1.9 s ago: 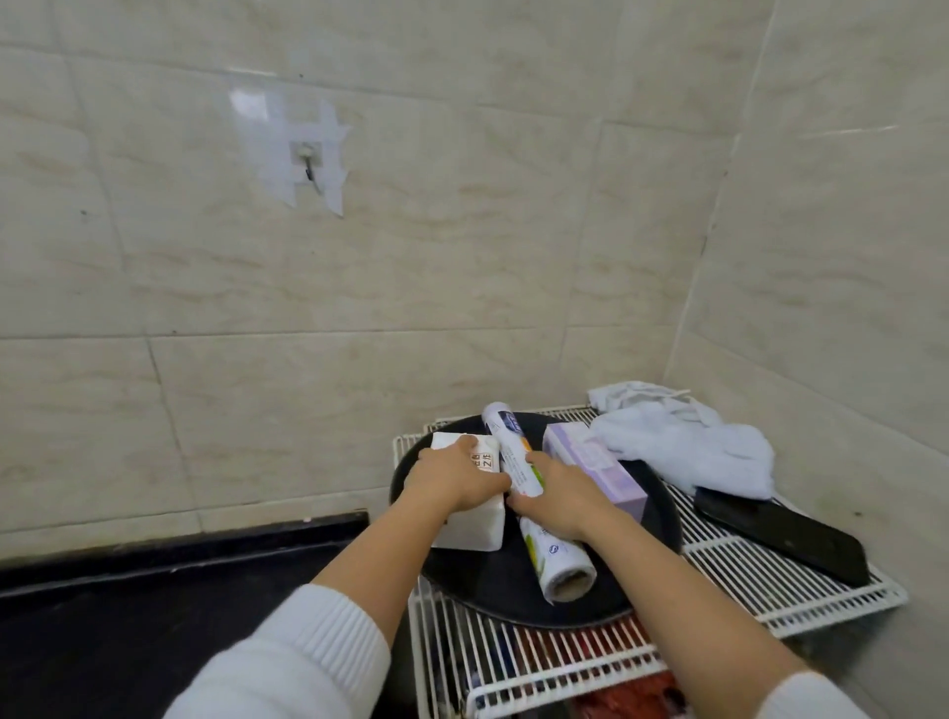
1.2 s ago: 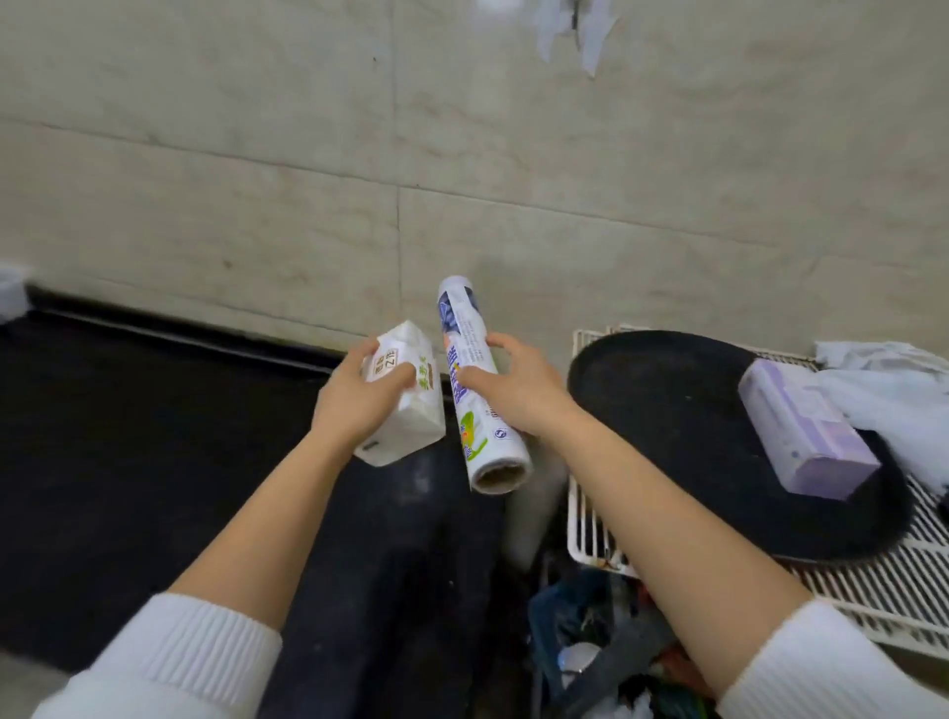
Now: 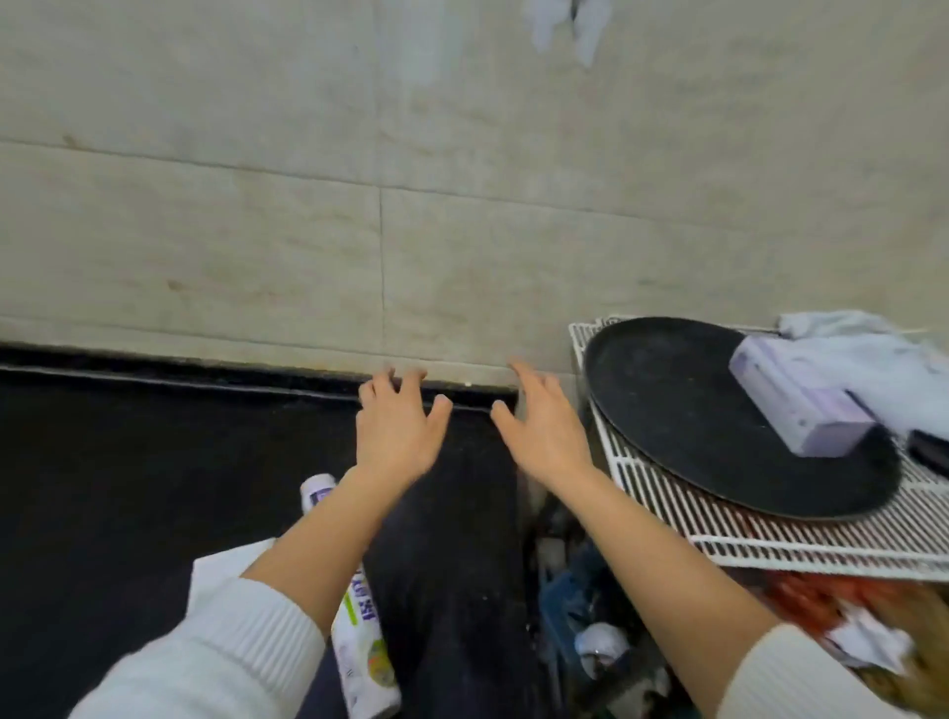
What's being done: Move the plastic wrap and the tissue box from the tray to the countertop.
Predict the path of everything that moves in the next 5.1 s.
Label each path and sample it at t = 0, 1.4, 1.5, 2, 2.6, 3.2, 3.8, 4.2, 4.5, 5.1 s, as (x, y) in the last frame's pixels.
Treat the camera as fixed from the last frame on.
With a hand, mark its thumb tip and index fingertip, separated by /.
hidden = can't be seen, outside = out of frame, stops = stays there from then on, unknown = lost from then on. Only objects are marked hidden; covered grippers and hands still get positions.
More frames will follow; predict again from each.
white rectangular tissue pack: (230, 575) (230, 575) (230, 575) (230, 575) (232, 595) outside outside outside outside outside
thick plastic wrap roll: (351, 596) (351, 596) (351, 596) (351, 596) (353, 591) (34, 596) outside outside outside outside
printed plastic wrap wrapper: (351, 596) (351, 596) (351, 596) (351, 596) (353, 591) (34, 596) outside outside outside outside
purple and white cardboard box: (798, 396) (487, 373) (439, 402) (418, 535) (427, 530) stops
left hand: (439, 396)/(417, 372) (401, 428)/(389, 408) (319, 456)/(313, 435) (163, 631)/(175, 630) (304, 624)/(225, 563) outside outside outside outside outside
right hand: (495, 399)/(511, 357) (501, 385)/(514, 344) (439, 416)/(460, 375) (397, 576)/(423, 528) (322, 601)/(358, 537) outside/(41, 552) outside outside outside outside

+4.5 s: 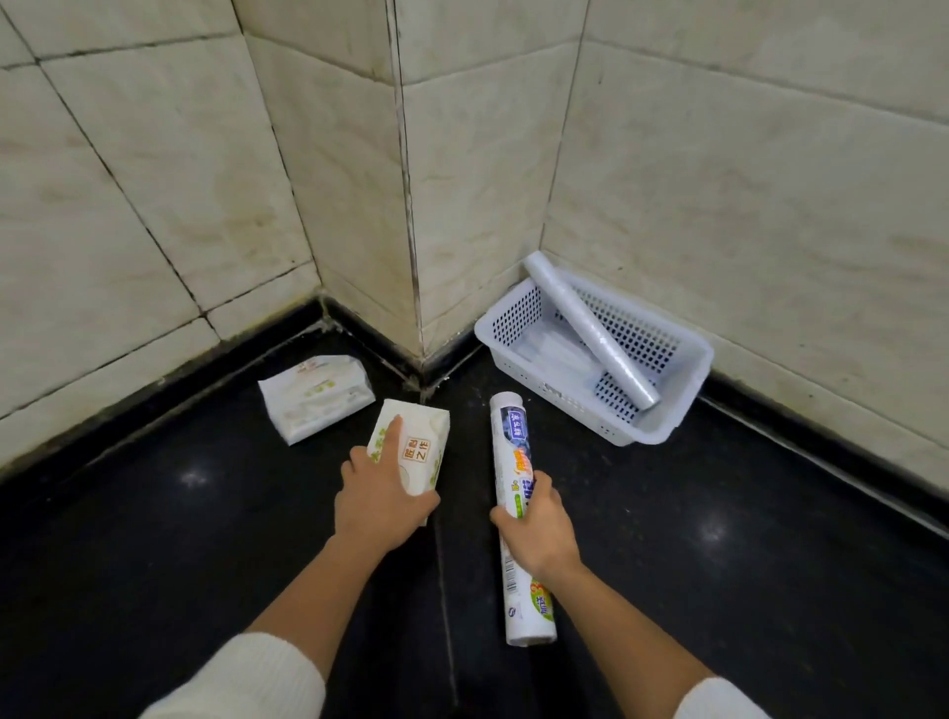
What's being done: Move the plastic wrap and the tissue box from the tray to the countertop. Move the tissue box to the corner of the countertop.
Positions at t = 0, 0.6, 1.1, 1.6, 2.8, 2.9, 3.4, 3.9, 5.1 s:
white rectangular tissue pack: (408, 452) (398, 442) (385, 451) stops
thick plastic wrap roll: (520, 517) (498, 509) (501, 517) stops
printed plastic wrap wrapper: (520, 517) (498, 509) (501, 517) stops
purple and white cardboard box: outside outside outside outside outside outside outside outside (605, 500)
left hand: (439, 491)/(389, 414) (412, 486)/(390, 405) (686, 649)/(681, 569) outside outside outside outside outside (608, 563)/(585, 493)
right hand: (493, 508)/(526, 478) (466, 500)/(514, 480) (772, 707)/(824, 694) outside outside outside outside outside (673, 502)/(673, 491)

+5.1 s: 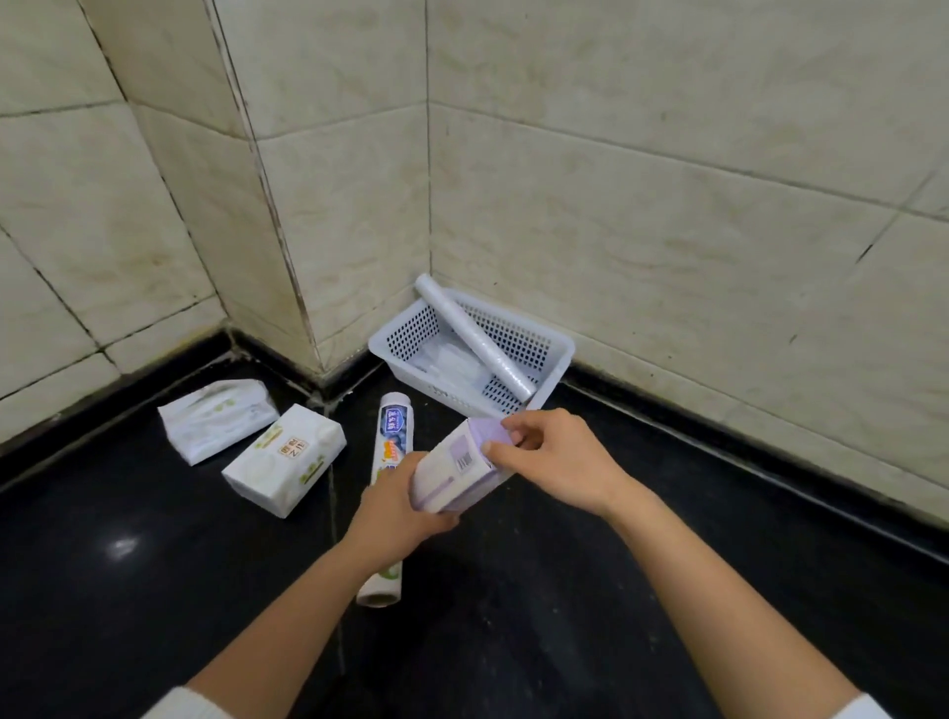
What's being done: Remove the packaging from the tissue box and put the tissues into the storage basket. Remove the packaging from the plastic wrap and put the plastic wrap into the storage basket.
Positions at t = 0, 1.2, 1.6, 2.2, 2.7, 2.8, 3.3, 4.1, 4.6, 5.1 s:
purple and white cardboard box: (461, 467) (465, 453) (463, 460) (443, 451) (440, 435) (432, 432) (566, 540) stops
clear plastic pack of white tissues: hidden (500, 441) (506, 442) (517, 446) (528, 440) (535, 426) (601, 389) (467, 376) stops
left hand: (460, 516)/(444, 462) (458, 501)/(444, 441) (454, 500)/(444, 439) (430, 473)/(422, 424) (422, 451)/(419, 404) (424, 457)/(418, 407) (520, 542)/(533, 498) (439, 402)/(430, 360) (432, 395)/(427, 356) (361, 529)/(363, 512)
right hand: (487, 448)/(496, 444) (509, 456)/(498, 419) (485, 460)/(494, 427) (531, 441)/(532, 454) (522, 443)/(529, 415) (546, 433)/(545, 410) (612, 402)/(614, 391) (483, 375)/(494, 369) (485, 378)/(488, 362) (393, 488)/(401, 478)

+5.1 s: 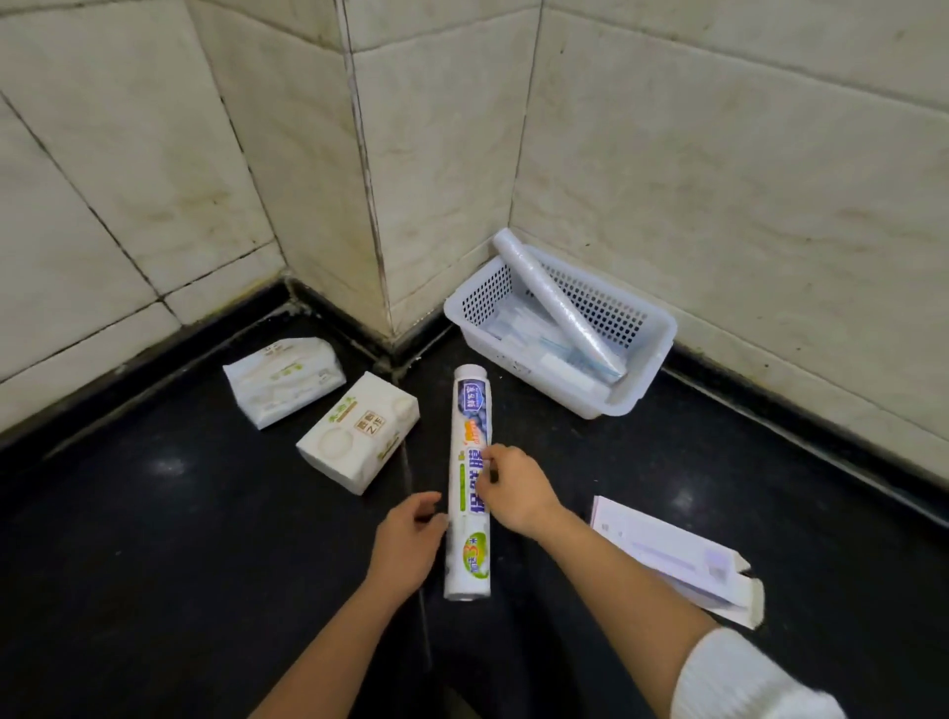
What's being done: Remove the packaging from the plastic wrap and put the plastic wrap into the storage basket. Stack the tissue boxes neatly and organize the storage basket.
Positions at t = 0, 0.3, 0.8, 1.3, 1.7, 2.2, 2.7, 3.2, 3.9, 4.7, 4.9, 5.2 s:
white rectangular tissue pack: (359, 431) (359, 431) (359, 431) (359, 431) (359, 431) (359, 431) (359, 431) (359, 431) (358, 432) (284, 344) (277, 334) (285, 334)
thick plastic wrap roll: (469, 482) (468, 482) (455, 481) (460, 466) (503, 481) (586, 341) (536, 310) (545, 309) (545, 320) stops
printed plastic wrap wrapper: (469, 482) (469, 481) (458, 480) (440, 494) (448, 489) (484, 487) (429, 463) stops
crumpled soft white tissue pack: (283, 379) (283, 379) (283, 379) (283, 379) (283, 379) (283, 379) (283, 379) (283, 379) (283, 379) (246, 299) (257, 298) (267, 306)
left hand: (442, 516)/(441, 496) (465, 528)/(463, 512) (458, 532)/(461, 519) (427, 519)/(441, 520) (437, 514)/(442, 504) (501, 449)/(492, 415) (509, 353)/(498, 324) (459, 313)/(445, 282) (298, 413)/(280, 378) (217, 298)/(213, 292) (226, 296)/(228, 294) (244, 311)/(231, 296)
right hand: (478, 476)/(483, 464) (473, 489)/(472, 498) (480, 480)/(469, 475) (441, 490)/(465, 491) (485, 484)/(500, 492) (578, 349)/(598, 342) (542, 333)/(554, 307) (509, 299)/(522, 274) (379, 446)/(373, 401) (296, 350)/(293, 321) (291, 338)/(291, 312) (296, 339)/(304, 314)

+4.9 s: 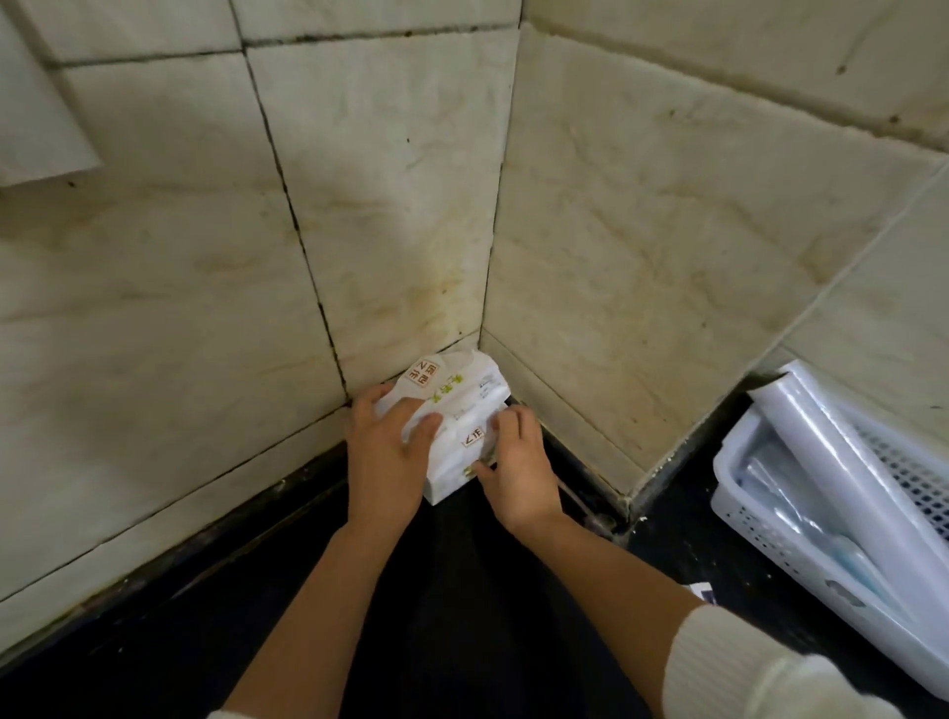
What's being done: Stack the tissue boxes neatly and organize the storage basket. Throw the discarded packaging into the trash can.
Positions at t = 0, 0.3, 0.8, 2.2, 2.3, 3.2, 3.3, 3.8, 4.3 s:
thick plastic wrap roll: (863, 510) (863, 510) (868, 485) (846, 437) (852, 450) (868, 447) stops
printed plastic wrap wrapper: (700, 593) (700, 593) (700, 593) (700, 593) (700, 593) (700, 593) (700, 593) outside outside
crumpled soft white tissue pack: (442, 397) (447, 405) (421, 396) stops
thin shiny plastic wrap roll: (875, 471) (875, 471) hidden (860, 490) (861, 488) (850, 477) stops
left hand: (431, 413)/(426, 405) (449, 436)/(433, 410) (802, 540)/(793, 492) (827, 482)/(830, 449) (841, 480)/(838, 446) outside outside outside outside
right hand: (483, 465)/(489, 431) (507, 483)/(523, 451) (857, 522)/(875, 489) (884, 479)/(885, 452) (891, 501)/(888, 459) outside outside outside outside

